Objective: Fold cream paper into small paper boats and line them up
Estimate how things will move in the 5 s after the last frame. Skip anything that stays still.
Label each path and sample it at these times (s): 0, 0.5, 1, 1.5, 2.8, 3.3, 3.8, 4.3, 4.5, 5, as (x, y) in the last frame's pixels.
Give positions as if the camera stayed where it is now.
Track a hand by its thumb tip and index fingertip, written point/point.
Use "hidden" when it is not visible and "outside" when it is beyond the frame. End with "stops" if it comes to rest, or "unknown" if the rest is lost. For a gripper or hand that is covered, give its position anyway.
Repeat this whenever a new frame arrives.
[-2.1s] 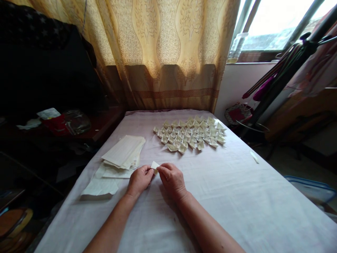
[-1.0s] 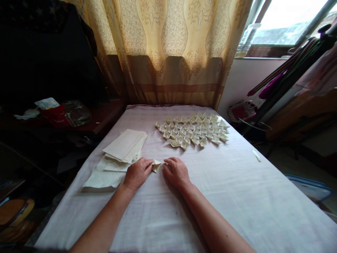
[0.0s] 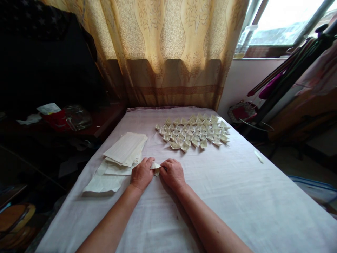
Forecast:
small folded cream paper: (156, 168) (156, 169) (157, 171) (157, 170) (160, 171) (160, 169) (158, 167) (164, 166) stops
left hand: (151, 167)/(154, 160) (154, 177)/(157, 166) (152, 180)/(156, 170) (152, 181)/(156, 170) (158, 165)/(158, 165) (158, 164)/(158, 167) (156, 160)/(156, 164) (158, 164)/(161, 162) (161, 168)/(163, 167) (159, 168)/(160, 166)
right hand: (163, 167)/(160, 168) (161, 169)/(157, 168) (163, 171)/(158, 168) (163, 175)/(158, 172) (163, 180)/(157, 175) (162, 179)/(156, 174) (171, 170)/(166, 163) (172, 166)/(170, 168) (172, 166)/(170, 168) (168, 171)/(164, 172)

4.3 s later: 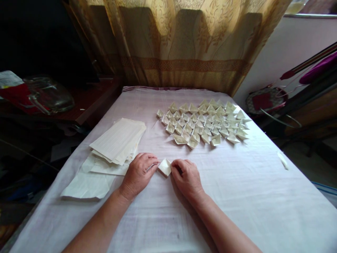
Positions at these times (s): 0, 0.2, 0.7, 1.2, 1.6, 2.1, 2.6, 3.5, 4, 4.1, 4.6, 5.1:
left hand: (157, 164)/(161, 163) (160, 169)/(163, 168) (158, 168)/(160, 166) (157, 167)/(161, 165) (157, 166)/(161, 164) (157, 165)/(159, 167) (155, 166)/(158, 169) (163, 172)/(169, 164) stops
right hand: (174, 167)/(172, 169) (174, 167)/(171, 169) (169, 176)/(164, 175) (170, 172)/(166, 173) (171, 171)/(168, 173) (174, 170)/(171, 173) (168, 174)/(166, 175) (169, 185)/(163, 175) (168, 187)/(167, 166) (168, 188)/(168, 166) (169, 181)/(170, 163) (169, 179)/(169, 162)

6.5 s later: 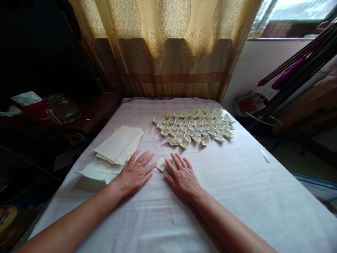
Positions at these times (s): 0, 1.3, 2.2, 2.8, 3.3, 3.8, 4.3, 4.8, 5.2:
small folded cream paper: (161, 164) (165, 167) (167, 178) (170, 170) stops
left hand: (153, 174)/(157, 164) (160, 164)/(161, 162) (170, 171)/(169, 171) (165, 170)/(168, 161) (166, 174)/(169, 167) (166, 176)/(168, 168) (166, 176)/(168, 175) (165, 174)/(166, 175) (164, 172)/(165, 174)
right hand: (166, 176)/(164, 161) (171, 164)/(169, 169) (171, 172)/(172, 168) (178, 171)/(176, 170) (175, 173)/(170, 168) (175, 174)/(170, 169) (174, 177)/(171, 174) (171, 175)/(171, 176) (171, 174)/(172, 174)

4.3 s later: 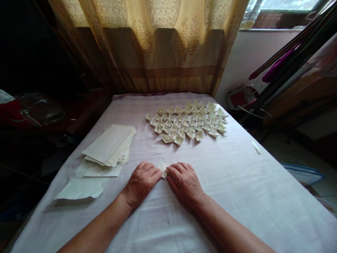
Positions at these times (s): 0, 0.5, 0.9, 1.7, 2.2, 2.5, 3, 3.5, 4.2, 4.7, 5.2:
left hand: (160, 175)/(162, 174) (160, 173)/(161, 174) (159, 171)/(159, 173) (156, 167)/(155, 170) (157, 168)/(156, 171) (157, 167)/(155, 171) (157, 167)/(155, 171) (154, 166)/(154, 169) (152, 170)/(164, 166) (153, 169)/(163, 166) (158, 167)/(163, 166)
right hand: (169, 176)/(166, 172) (166, 174)/(166, 174) (166, 172)/(166, 173) (168, 165)/(170, 170) (167, 165)/(171, 170) (167, 165)/(171, 170) (167, 165)/(171, 170) (167, 166)/(167, 168) (164, 166)/(167, 168) (161, 167)/(167, 167) (171, 167)/(171, 168)

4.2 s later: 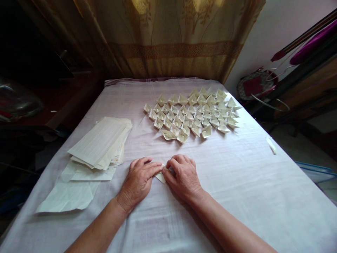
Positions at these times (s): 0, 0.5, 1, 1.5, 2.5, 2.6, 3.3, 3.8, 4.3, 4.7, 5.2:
small folded cream paper: (161, 174) (165, 171) (163, 173) (165, 173) (169, 170) (168, 171) (169, 177) (168, 174) (168, 173) (159, 179) (157, 185)
left hand: (150, 172)/(164, 168) (151, 170)/(163, 167) (157, 169)/(163, 168) (163, 169)/(166, 166) (167, 171)/(166, 170) (167, 172)/(167, 168) (167, 170)/(168, 173) (168, 172)/(169, 174) (160, 167)/(161, 166) (152, 182)/(155, 183) (155, 194)/(158, 192)
right hand: (164, 168)/(167, 169) (160, 169)/(167, 168) (173, 168)/(172, 169) (177, 165)/(173, 166) (171, 172)/(170, 175) (172, 173)/(170, 176) (172, 173)/(171, 178) (172, 175)/(169, 177) (174, 173)/(172, 175) (168, 180)/(165, 184) (163, 191)/(161, 190)

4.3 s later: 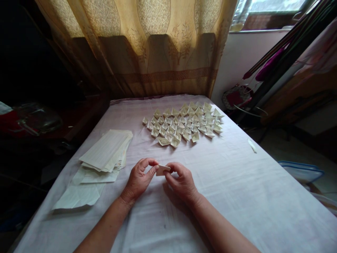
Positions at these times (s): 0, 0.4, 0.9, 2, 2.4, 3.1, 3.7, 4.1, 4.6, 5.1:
small folded cream paper: (163, 170) (156, 176) (154, 183) (155, 180) (155, 179) (155, 179) (153, 179) (152, 178) (153, 176) (156, 175)
left hand: (156, 165)/(157, 165) (149, 178)/(153, 180) (153, 189)/(155, 189) (150, 182)/(147, 186) (149, 180)/(147, 185) (150, 179)/(148, 181) (146, 182)/(145, 184) (148, 181)/(146, 182) (147, 183)/(146, 182) (152, 179)/(149, 174)
right hand: (168, 171)/(166, 172) (163, 176)/(161, 181) (159, 188)/(158, 188) (161, 178)/(163, 183) (162, 176)/(164, 182) (161, 177)/(159, 178) (157, 180)/(159, 178) (155, 176)/(158, 178) (156, 169)/(159, 174) (170, 175)/(169, 175)

